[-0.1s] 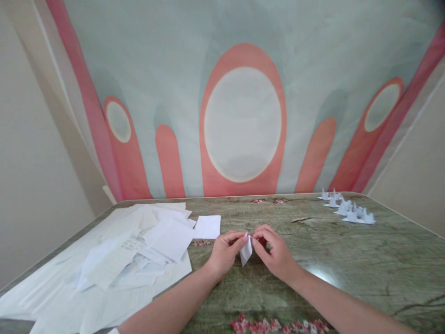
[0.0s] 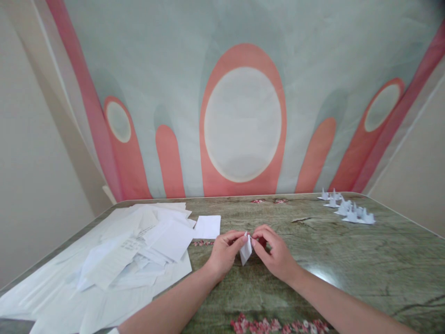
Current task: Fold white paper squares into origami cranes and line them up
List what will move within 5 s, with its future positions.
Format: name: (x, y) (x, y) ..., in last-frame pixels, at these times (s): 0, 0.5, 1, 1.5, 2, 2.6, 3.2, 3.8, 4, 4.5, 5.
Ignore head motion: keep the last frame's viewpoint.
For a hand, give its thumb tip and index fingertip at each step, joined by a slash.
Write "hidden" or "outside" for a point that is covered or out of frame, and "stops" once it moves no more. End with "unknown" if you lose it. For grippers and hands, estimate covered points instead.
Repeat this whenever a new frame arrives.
white folded paper crane: (246, 250) (248, 242) (249, 239) (251, 238) (247, 236) (245, 236) (250, 242) stops
left hand: (248, 237)/(251, 235) (248, 238)/(249, 232) (249, 239)/(247, 235) (249, 239)/(246, 236) (245, 236)/(242, 233) (248, 238)/(245, 234) (251, 243)/(251, 240) (251, 244)/(254, 241) (251, 244)/(254, 240) (251, 241)/(251, 238) (251, 241)/(250, 237)
right hand: (255, 241)/(253, 243) (251, 243)/(254, 250) (250, 244)/(252, 250) (249, 246)/(250, 256) (247, 247)/(249, 255) (247, 248)/(252, 255) (258, 240)/(254, 240) (258, 238)/(254, 239) (258, 238)/(254, 239) (260, 237)/(261, 236) (253, 241)/(254, 235)

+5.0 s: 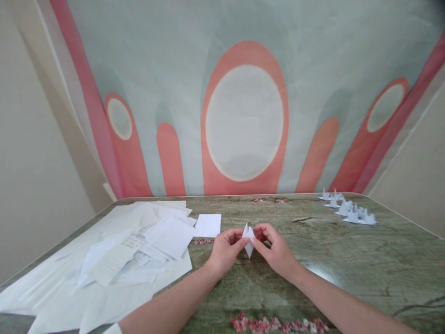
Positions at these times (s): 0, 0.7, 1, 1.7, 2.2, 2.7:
left hand: (252, 239)/(251, 236) (253, 244)/(252, 236) (253, 242)/(252, 237) (248, 238)/(246, 232) (244, 250)/(255, 241) (245, 251)/(254, 250)
right hand: (254, 240)/(255, 234) (253, 239)/(255, 246) (253, 238)/(256, 247) (253, 236)/(252, 240) (255, 235)/(256, 237) (253, 245)/(254, 246)

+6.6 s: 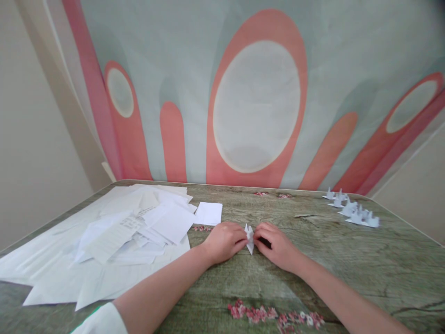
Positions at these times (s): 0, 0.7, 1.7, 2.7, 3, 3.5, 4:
left hand: (248, 242)/(248, 243) (247, 239)/(248, 241) (246, 236)/(247, 236) (246, 245)/(249, 244) (246, 248)/(252, 244) (243, 248)/(252, 242) (242, 248)/(251, 240)

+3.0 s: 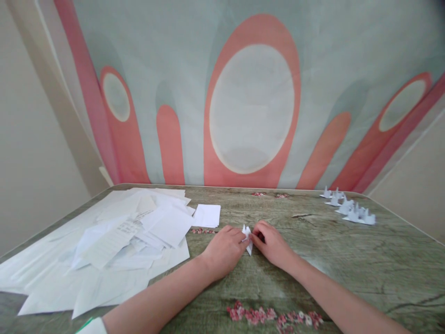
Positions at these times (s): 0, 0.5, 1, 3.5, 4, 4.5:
white folded paper crane: (248, 239) (247, 238) (247, 237) (249, 235) (250, 232) (251, 226)
right hand: (253, 235)/(255, 240) (258, 244)/(252, 245) (259, 244)/(253, 244) (256, 243)/(252, 240) (254, 237)/(254, 239) (261, 235)/(253, 229)

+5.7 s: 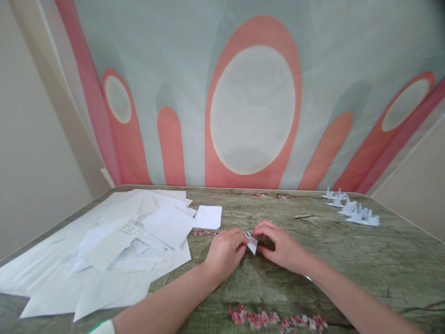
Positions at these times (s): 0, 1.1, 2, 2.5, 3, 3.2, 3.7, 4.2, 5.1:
left hand: (243, 245)/(250, 247) (249, 245)/(251, 250) (247, 242)/(245, 247) (247, 243)/(246, 245) (248, 246)/(244, 241) (247, 245)/(243, 240) (246, 245)/(242, 235) (248, 248)/(245, 237) (245, 248)/(248, 241)
right hand: (262, 246)/(254, 241) (256, 242)/(258, 251) (255, 244)/(258, 247) (254, 245)/(258, 247) (255, 245)/(260, 244) (255, 244)/(261, 244) (251, 246)/(260, 243) (255, 247)/(258, 245) (253, 249)/(251, 244)

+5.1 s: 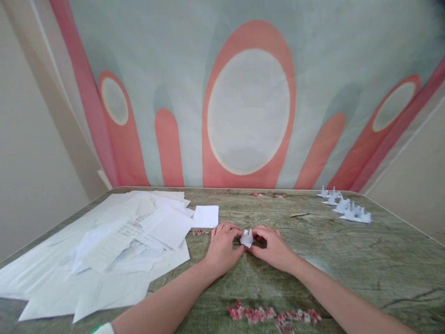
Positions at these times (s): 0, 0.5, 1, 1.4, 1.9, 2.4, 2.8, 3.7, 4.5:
left hand: (242, 246)/(245, 240) (242, 247)/(245, 241) (245, 247)/(245, 241) (244, 244)/(246, 242) (244, 245)/(246, 244) (249, 247)/(247, 245) (247, 239)/(246, 245) (246, 241)/(245, 243) (243, 238)/(244, 239)
right hand: (251, 247)/(248, 242) (247, 248)/(247, 242) (246, 248)/(247, 241) (247, 242)/(248, 243) (247, 244)/(247, 244) (249, 237)/(245, 238) (250, 237)/(246, 239) (251, 239)/(249, 227) (249, 238)/(250, 241)

